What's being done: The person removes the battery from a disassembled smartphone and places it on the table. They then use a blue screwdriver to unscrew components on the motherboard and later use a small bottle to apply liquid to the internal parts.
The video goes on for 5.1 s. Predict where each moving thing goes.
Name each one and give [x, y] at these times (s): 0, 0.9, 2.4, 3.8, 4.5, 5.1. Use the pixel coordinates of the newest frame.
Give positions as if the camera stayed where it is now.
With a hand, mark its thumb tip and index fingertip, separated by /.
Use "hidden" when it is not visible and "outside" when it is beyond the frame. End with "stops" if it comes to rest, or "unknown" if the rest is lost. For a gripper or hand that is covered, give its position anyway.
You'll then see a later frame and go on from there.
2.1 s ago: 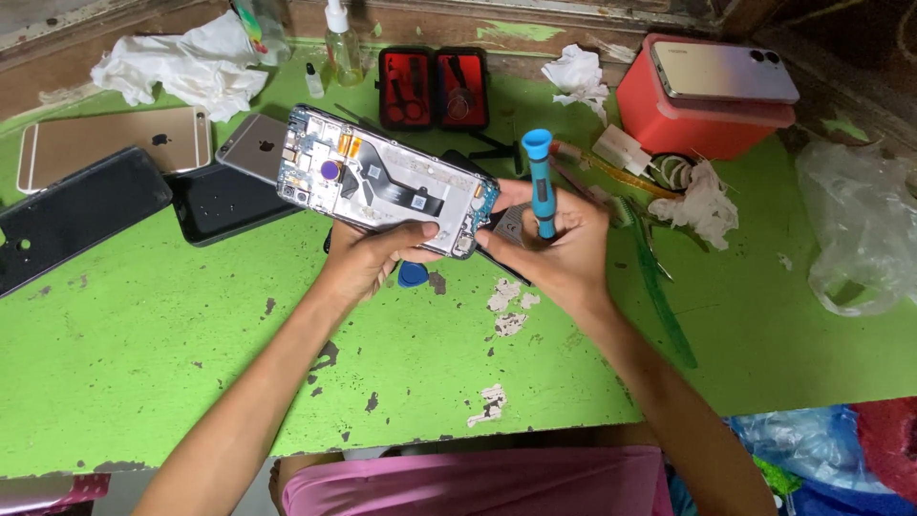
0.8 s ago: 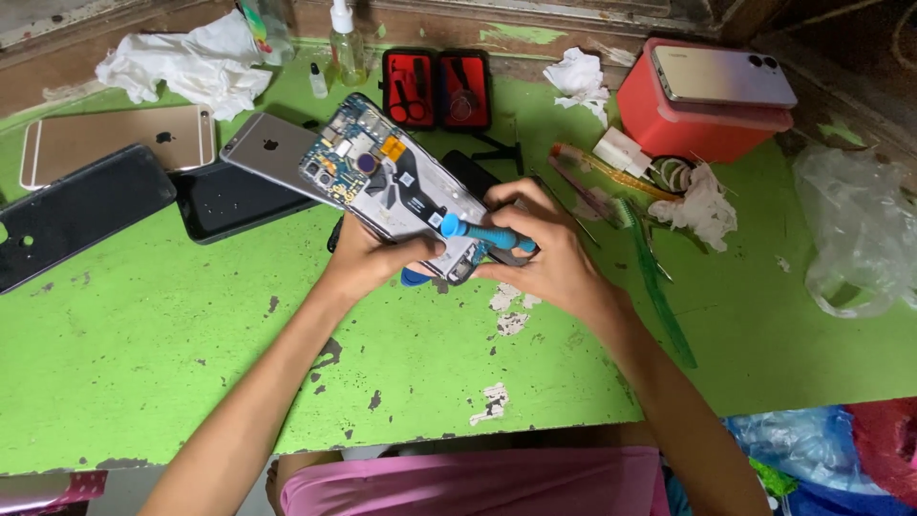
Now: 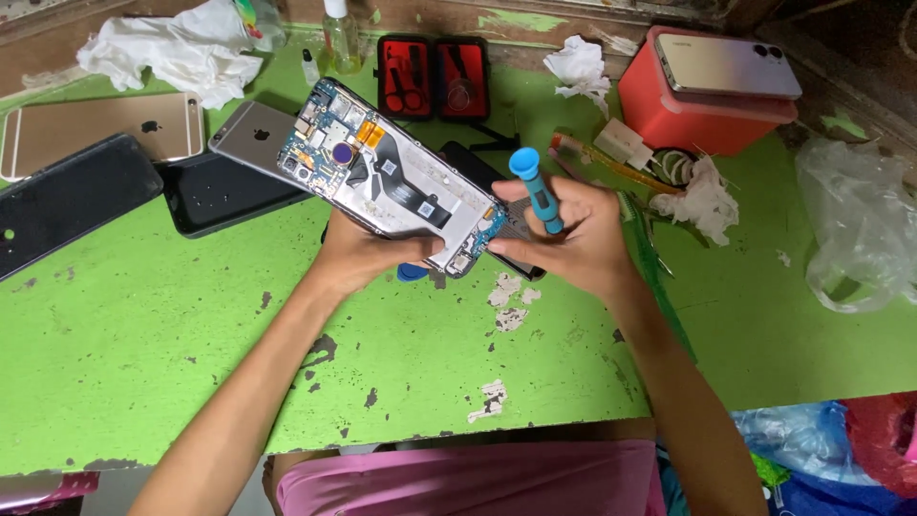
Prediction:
disassembled smartphone: [391, 178] [393, 173] [412, 177] [390, 173] stops
blue screwdriver: [539, 193] [566, 160] [595, 145] [640, 195] [638, 206] [609, 130]
left hand: [435, 255]/[426, 176] [449, 232]/[434, 184] [445, 245]/[440, 191] [429, 238]/[422, 190] [418, 242]/[410, 195] [410, 242]/[402, 203]
right hand: [494, 246]/[499, 194] [498, 204]/[516, 170] [516, 185]/[524, 167] [610, 196]/[636, 179] [599, 207]/[627, 191] [598, 152]/[587, 127]

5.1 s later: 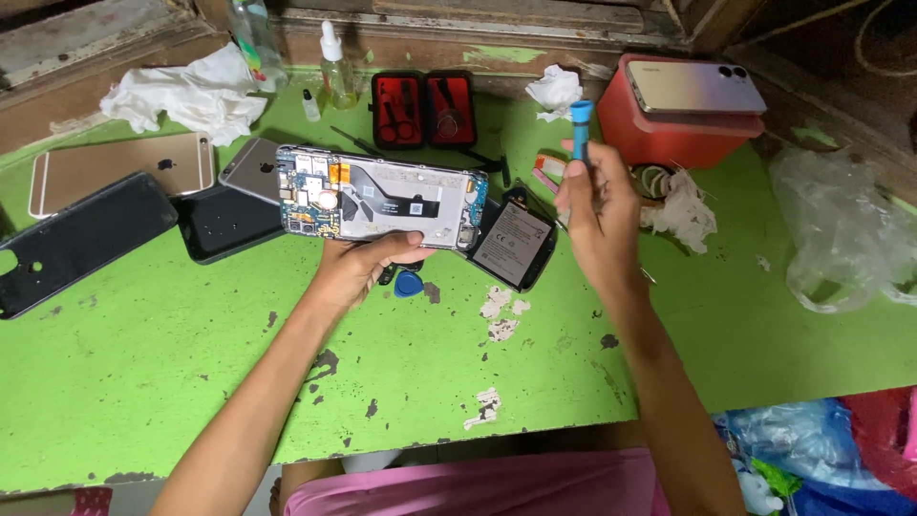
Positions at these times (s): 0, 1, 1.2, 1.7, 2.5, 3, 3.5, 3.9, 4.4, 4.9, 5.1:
disassembled smartphone: [380, 198] [371, 191] [373, 194] [387, 198] [329, 191] [336, 188] [331, 191] [329, 184] [323, 183] [316, 175] [330, 174]
blue screwdriver: [579, 151] [582, 182] [561, 195] [551, 200] [562, 217] stops
tiny clear bottle: [311, 107] [311, 107] [311, 107] [311, 107] [311, 107] [311, 107] [317, 116] [312, 114] [330, 113] [356, 108] [364, 113]
left hand: [406, 261]/[398, 224] [407, 254]/[404, 213] [418, 250]/[414, 207] [410, 249]/[402, 218] [376, 200]/[369, 195] [384, 213]/[364, 194] [381, 209]/[362, 191] [367, 199]/[354, 187] [358, 192]/[347, 191] [310, 176]/[303, 192] [249, 193]/[274, 197]
right hand: [574, 170]/[563, 148] [574, 204]/[576, 199] [566, 218]/[569, 204] [557, 218]/[561, 208] [322, 62]/[354, 33] [319, 65]/[339, 35] [315, 121]/[309, 104] [307, 119]/[309, 114] [330, 112]/[335, 104] [349, 108]/[360, 102] [360, 107]/[367, 100]

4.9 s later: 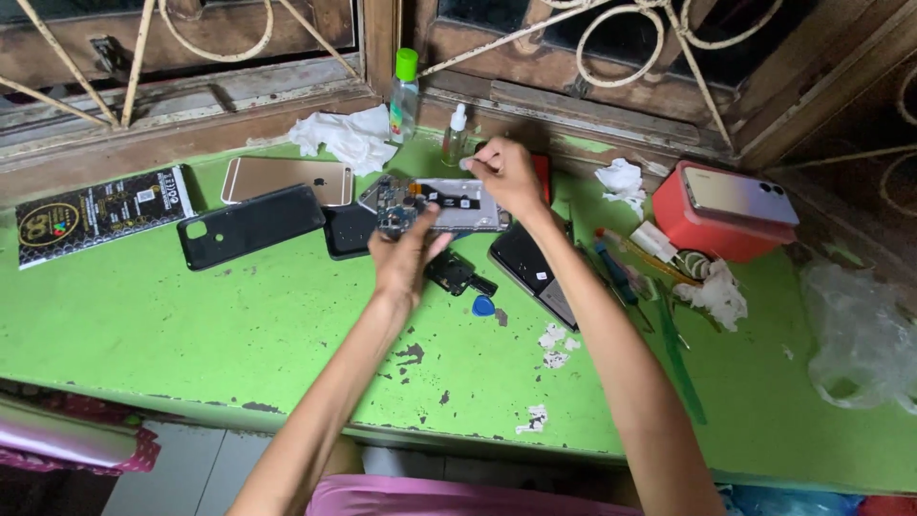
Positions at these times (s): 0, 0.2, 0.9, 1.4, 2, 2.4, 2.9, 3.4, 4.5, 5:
disassembled smartphone: [441, 206] [450, 208] [471, 225] [482, 243] [477, 251] [472, 256] [472, 256] [472, 258] [482, 259] [482, 259]
tiny clear bottle: [468, 163] [474, 168] [493, 189] [505, 207] [501, 209] [498, 217] stops
left hand: [444, 207]/[423, 218] [392, 211]/[405, 217] [469, 251]/[439, 199] [475, 283]/[466, 219] [461, 286]/[463, 229] [459, 290]/[459, 232] [461, 289]/[457, 231] [465, 293]/[458, 232] [504, 228]/[498, 215] [502, 231]/[494, 223]
right hand: [463, 163]/[470, 159] [472, 164]/[476, 159] [492, 183]/[497, 178] [503, 203]/[506, 198] [499, 212]/[503, 207] [497, 219]/[500, 212] [497, 219]/[499, 214] [501, 219]/[499, 210] [495, 216]/[499, 206] [491, 218]/[498, 198]

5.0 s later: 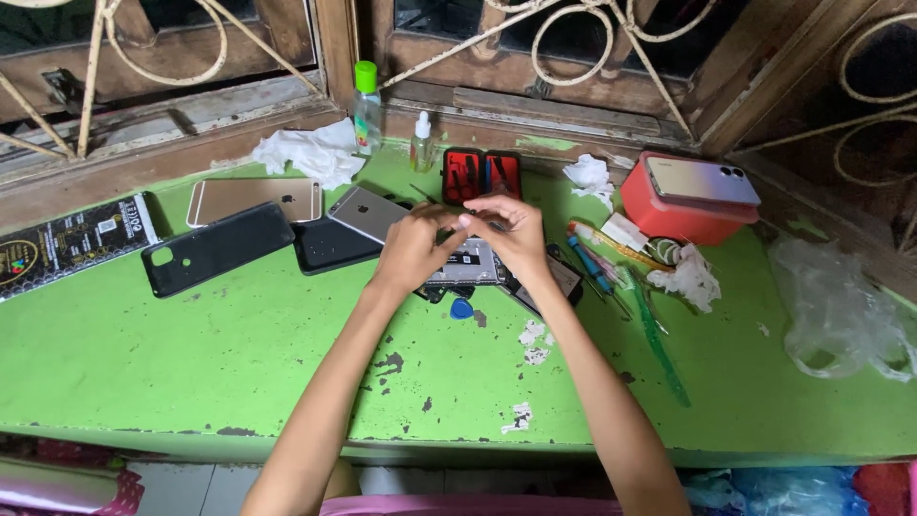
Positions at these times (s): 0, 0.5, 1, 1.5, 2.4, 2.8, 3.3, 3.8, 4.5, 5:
tiny clear bottle: [464, 221] [467, 223] [463, 221] [452, 212] [452, 212] [451, 211] [451, 212] [452, 211] [478, 227] [500, 226]
left hand: [472, 233]/[465, 225] [468, 232]/[464, 224] [467, 231]/[462, 220] [455, 220]/[450, 210] [456, 221]/[450, 209] [457, 221]/[450, 211] [454, 221]/[449, 213] [457, 220]/[454, 207] [487, 232]/[487, 216] [483, 271]/[472, 232]
right hand: [460, 220]/[466, 199] [465, 221]/[469, 206] [482, 205]/[487, 188] [473, 219]/[469, 207] [468, 224]/[466, 215] [466, 225]/[465, 216] [469, 225]/[466, 216] [468, 226]/[462, 212] [473, 247]/[477, 221] [499, 246]/[499, 219]

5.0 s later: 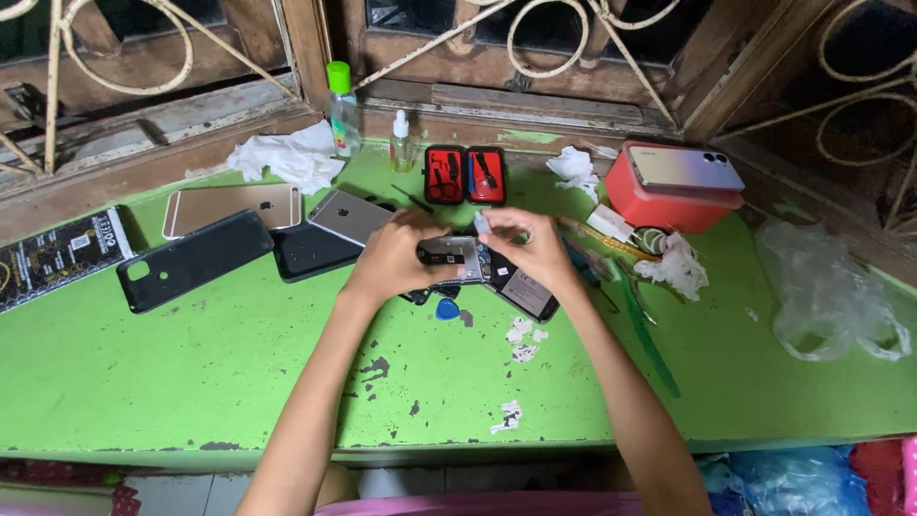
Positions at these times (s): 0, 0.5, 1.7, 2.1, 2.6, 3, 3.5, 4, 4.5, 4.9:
tiny clear bottle: [483, 224] [501, 238] [502, 238] [501, 235] [502, 218] [506, 209] [507, 206] [462, 240] [456, 251] [453, 255]
left hand: [466, 271]/[453, 231] [437, 303]/[435, 239] [431, 297]/[423, 240] [430, 299]/[423, 241] [450, 292]/[432, 231] [433, 256]/[444, 238] [421, 238]/[428, 222] [419, 234]/[424, 216] [439, 255]/[427, 224] [441, 258]/[430, 227]
right hand: [482, 243]/[481, 216] [505, 251]/[499, 233] [507, 251]/[504, 234] [504, 247]/[502, 228] [503, 229]/[509, 214] [507, 218]/[515, 208] [503, 216]/[513, 203] [459, 254]/[468, 237] [461, 262]/[466, 246] [457, 264]/[460, 247]

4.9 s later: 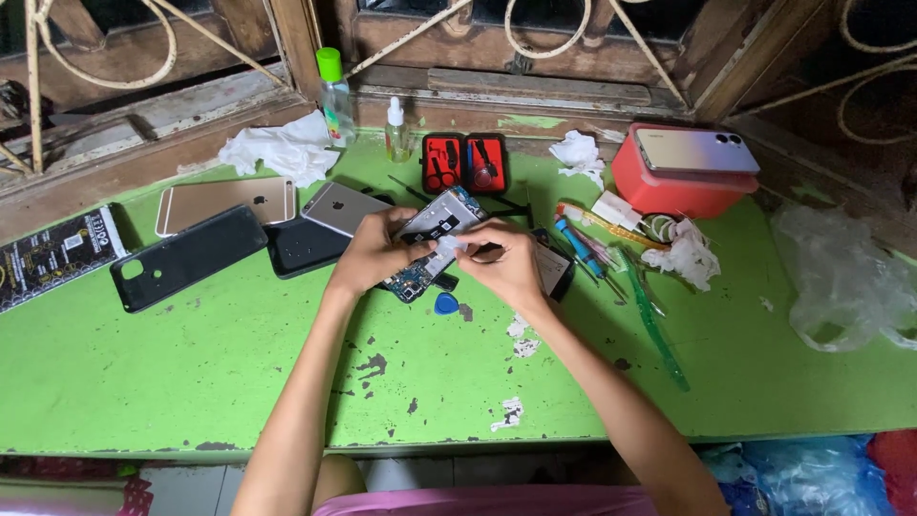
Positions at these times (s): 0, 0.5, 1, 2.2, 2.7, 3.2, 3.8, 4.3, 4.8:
tiny clear bottle: [450, 245] [449, 246] [451, 244] [453, 245] [449, 248] [450, 246] [467, 231] [512, 193] [510, 190]
right hand: [454, 254]/[456, 237] [454, 255]/[455, 240] [457, 250]/[460, 234] [456, 251]/[458, 235] [452, 257]/[450, 241] [455, 254]/[455, 239] [471, 237]/[470, 221] [522, 198]/[522, 194] [513, 203]/[517, 187]

